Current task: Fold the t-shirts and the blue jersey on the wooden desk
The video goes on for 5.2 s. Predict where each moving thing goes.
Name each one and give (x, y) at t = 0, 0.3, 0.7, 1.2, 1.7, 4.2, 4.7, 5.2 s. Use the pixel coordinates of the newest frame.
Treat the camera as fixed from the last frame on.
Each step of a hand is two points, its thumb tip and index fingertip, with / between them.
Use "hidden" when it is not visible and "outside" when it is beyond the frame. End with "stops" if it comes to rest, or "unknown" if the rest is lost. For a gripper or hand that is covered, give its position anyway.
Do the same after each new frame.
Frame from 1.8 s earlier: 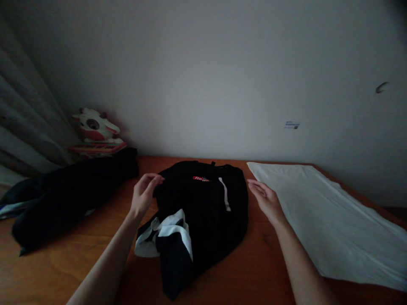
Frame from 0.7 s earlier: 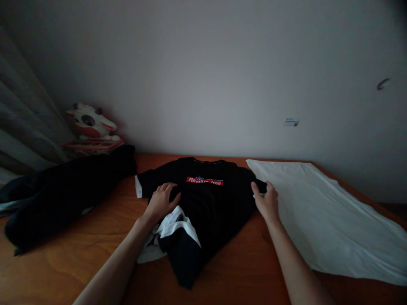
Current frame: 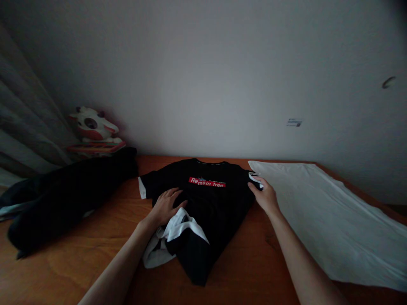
black t-shirt with red logo and white trim: (203, 210) (205, 203) (207, 204) (203, 200) (202, 201) (206, 202) (206, 202) (204, 219)
left hand: (186, 201)/(184, 191) (184, 196)/(181, 190) (184, 199)/(178, 185) (180, 192)/(176, 185) (193, 228)/(188, 214) (159, 179)/(157, 181) (144, 178)/(149, 189) (169, 201)/(159, 191)
right hand: (249, 181)/(251, 177) (266, 165)/(268, 161) (234, 196)/(241, 188) (233, 190)/(240, 182) (225, 214)/(225, 213) (264, 187)/(262, 184) (280, 189)/(273, 194) (245, 201)/(249, 192)

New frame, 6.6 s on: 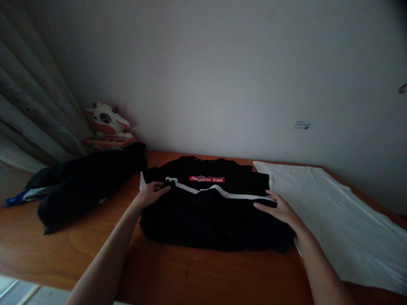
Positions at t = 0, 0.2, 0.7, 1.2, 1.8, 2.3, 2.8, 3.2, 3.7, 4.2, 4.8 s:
black t-shirt with red logo and white trim: (209, 206) (209, 206) (208, 203) (208, 202) (207, 211) (207, 220) (206, 222) (205, 223) (201, 225) (200, 220) (202, 221)
left hand: (169, 186)/(165, 187) (163, 178)/(162, 179) (164, 179)/(163, 179) (150, 203)/(146, 206) (150, 202)/(144, 213) (139, 210)/(139, 215) (142, 214)/(140, 219) (133, 207)/(133, 209) (156, 190)/(154, 187) (147, 180)/(145, 178) (156, 180)/(155, 167)
right hand: (257, 201)/(263, 192) (264, 197)/(265, 193) (265, 190)/(270, 208) (275, 213)/(273, 211) (272, 215)/(274, 220) (284, 227)/(275, 222) unknown

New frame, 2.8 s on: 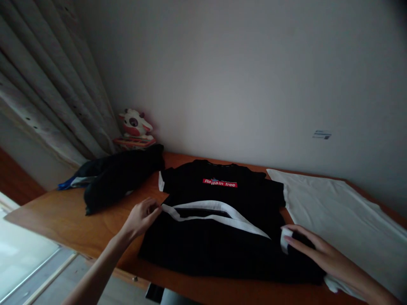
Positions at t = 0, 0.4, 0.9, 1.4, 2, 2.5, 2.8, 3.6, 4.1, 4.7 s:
left hand: (164, 207)/(161, 212) (159, 199)/(157, 202) (175, 187)/(173, 185) (166, 178)/(164, 176) (174, 179)/(174, 167) (186, 193)/(191, 189) (189, 187)/(194, 185) (189, 194)/(195, 186) (188, 189)/(188, 190) (187, 186)/(188, 186)

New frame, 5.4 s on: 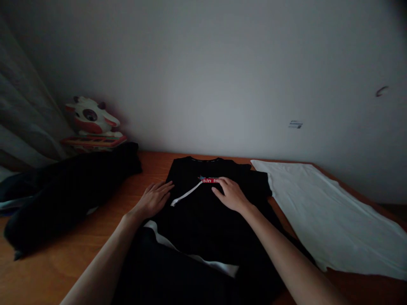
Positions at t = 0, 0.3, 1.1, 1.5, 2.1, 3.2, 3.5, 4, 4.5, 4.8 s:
left hand: (169, 194)/(175, 186) (168, 192)/(173, 184) (189, 186)/(191, 179) (223, 193)/(223, 184) (237, 183)/(236, 179) (221, 188)/(225, 176) (243, 201)/(244, 196) (243, 197)/(244, 200) (239, 201)/(230, 183) (240, 199)/(226, 181)
right hand: (213, 189)/(213, 182) (235, 193)/(239, 184) (244, 189)/(242, 184) (263, 187)/(273, 189) (263, 185)/(262, 181) (245, 203)/(242, 198) (256, 209)/(247, 196) (255, 203)/(250, 202) (228, 177)/(229, 171) (225, 176)/(229, 169)

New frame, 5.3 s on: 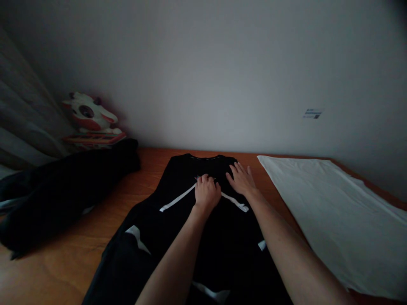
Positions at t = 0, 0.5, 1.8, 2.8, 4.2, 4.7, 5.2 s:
black t-shirt with red logo and white trim: (202, 224) (202, 224) (202, 224) (204, 218) (205, 215) stops
left hand: (217, 184)/(215, 180) (213, 182)/(213, 180) (128, 254)/(122, 254) (102, 238)/(102, 232) (118, 267)/(133, 259) (113, 273)/(137, 264) (122, 285)/(140, 275)
right hand: (227, 173)/(230, 166) (221, 197)/(221, 187) (269, 263)/(267, 244) (304, 247)/(296, 247) (309, 283)/(299, 278) (310, 286)/(294, 284) (304, 291)/(285, 280)

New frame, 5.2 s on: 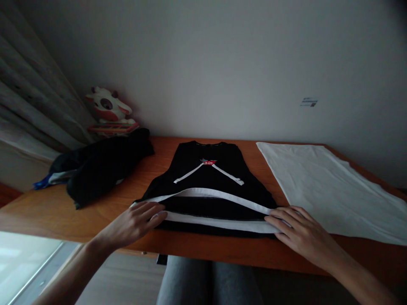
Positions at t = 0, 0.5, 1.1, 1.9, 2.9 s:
left hand: (156, 218)/(166, 215) (159, 221)/(167, 220) (149, 204)/(157, 201) (124, 216)/(129, 213) (120, 220)/(137, 212)
right hand: (277, 225)/(265, 221) (268, 229)/(261, 229) (273, 213)/(270, 213) (305, 231)/(288, 228) (312, 230)/(290, 223)

